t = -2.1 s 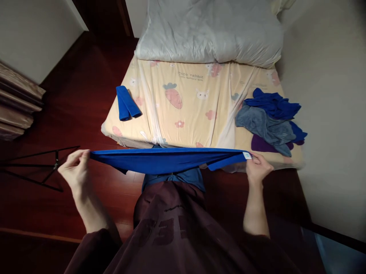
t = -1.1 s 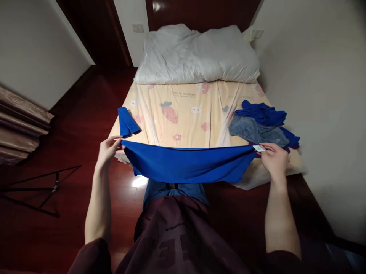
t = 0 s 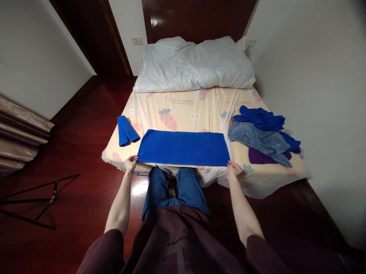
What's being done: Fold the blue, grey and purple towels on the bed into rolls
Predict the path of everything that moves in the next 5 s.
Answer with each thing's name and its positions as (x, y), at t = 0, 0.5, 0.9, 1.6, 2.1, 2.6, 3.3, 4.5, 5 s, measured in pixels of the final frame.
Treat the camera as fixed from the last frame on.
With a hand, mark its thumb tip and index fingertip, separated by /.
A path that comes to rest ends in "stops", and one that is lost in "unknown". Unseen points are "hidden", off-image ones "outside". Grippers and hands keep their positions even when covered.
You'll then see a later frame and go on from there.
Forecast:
left hand: (139, 159)/(138, 156) (139, 158)/(140, 157) (144, 142)/(146, 140) (146, 132)/(145, 133) (146, 132)/(146, 133) (147, 126)/(146, 126) (156, 133)/(150, 128) (171, 147)/(169, 140) (153, 147)/(149, 142)
right hand: (228, 159)/(228, 162) (226, 159)/(227, 155) (206, 153)/(211, 149) (207, 152)/(210, 148) (220, 135)/(221, 137) (225, 129)/(225, 130) (211, 134)/(216, 130) (185, 147)/(187, 141) (217, 152)/(221, 146)

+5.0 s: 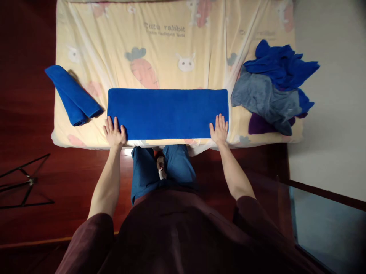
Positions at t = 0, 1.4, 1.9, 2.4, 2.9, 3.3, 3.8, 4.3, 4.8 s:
left hand: (124, 126)/(116, 117) (121, 127)/(114, 118) (121, 127)/(114, 118) (122, 126)/(114, 118) (122, 126)/(114, 118) (129, 125)/(121, 115) (124, 95)/(116, 96) (132, 129)/(125, 122) (130, 129)/(124, 123)
right hand: (212, 124)/(217, 115) (225, 131)/(227, 133) (227, 130)/(231, 130) (210, 123)/(215, 114) (217, 123)/(224, 116) (209, 118)/(216, 110) (209, 117)/(216, 110) (210, 118)/(216, 109) (223, 123)/(226, 116)

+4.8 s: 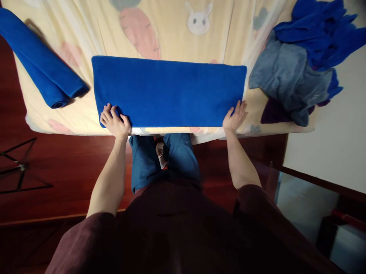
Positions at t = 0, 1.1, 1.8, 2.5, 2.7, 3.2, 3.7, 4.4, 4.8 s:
left hand: (124, 114)/(116, 106) (125, 119)/(116, 107) (149, 159)/(150, 152) (149, 161)/(153, 159) (149, 161)/(153, 159) (149, 161)/(153, 159) (148, 161)/(153, 160) (149, 161)/(153, 159) (158, 119)/(162, 119)
right hand: (234, 109)/(239, 101) (231, 77)/(243, 69) (196, 145)/(197, 137) (167, 140)/(168, 133) (167, 135)/(168, 130) (172, 128)/(169, 124) (176, 122)/(168, 122) stops

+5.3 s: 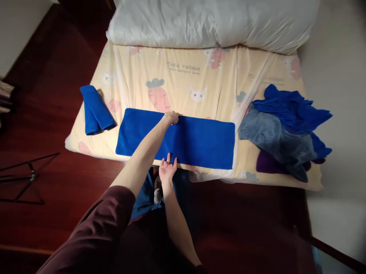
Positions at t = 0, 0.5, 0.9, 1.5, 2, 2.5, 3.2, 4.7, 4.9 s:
blue towel with white tag: (177, 139) (177, 140) (177, 139) (178, 135) (169, 131) (143, 146) (144, 199) (165, 145) (164, 145)
left hand: (177, 121)/(177, 117) (180, 118)/(177, 122) (181, 114)/(178, 118) (179, 97)/(177, 103) (95, 55)/(81, 86) outside (44, 173)/(55, 176) unknown

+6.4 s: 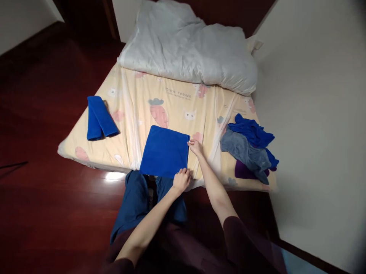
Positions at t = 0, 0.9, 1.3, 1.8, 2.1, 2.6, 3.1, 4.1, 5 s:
left hand: (189, 177)/(189, 175) (190, 175)/(190, 169) (179, 174)/(184, 170) (163, 153)/(162, 145) (166, 147)/(165, 139) (166, 142)/(163, 136) (163, 139)/(158, 130) (142, 168)/(137, 168) (141, 172)/(143, 168)
right hand: (187, 143)/(188, 142) (190, 135)/(191, 134) (177, 149)/(179, 141) (182, 144)/(187, 139) (180, 156)/(185, 149) (183, 154)/(187, 147) (183, 141)/(187, 135) (185, 175)/(188, 177) (183, 180)/(182, 176)

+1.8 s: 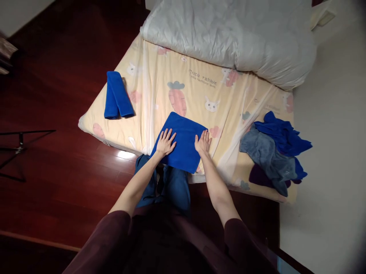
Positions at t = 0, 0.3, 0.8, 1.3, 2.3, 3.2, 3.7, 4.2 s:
left hand: (176, 142)/(176, 133) (180, 137)/(180, 127) (180, 130)/(178, 124) (177, 127)/(173, 117) (152, 154)/(148, 153) (151, 157)/(154, 154) (152, 151)/(153, 149) (156, 143)/(155, 142)
right hand: (197, 135)/(203, 131) (193, 148)/(200, 141) (196, 146)/(202, 140) (198, 133)/(203, 126) (195, 168)/(198, 170) (192, 173)/(192, 168) unknown

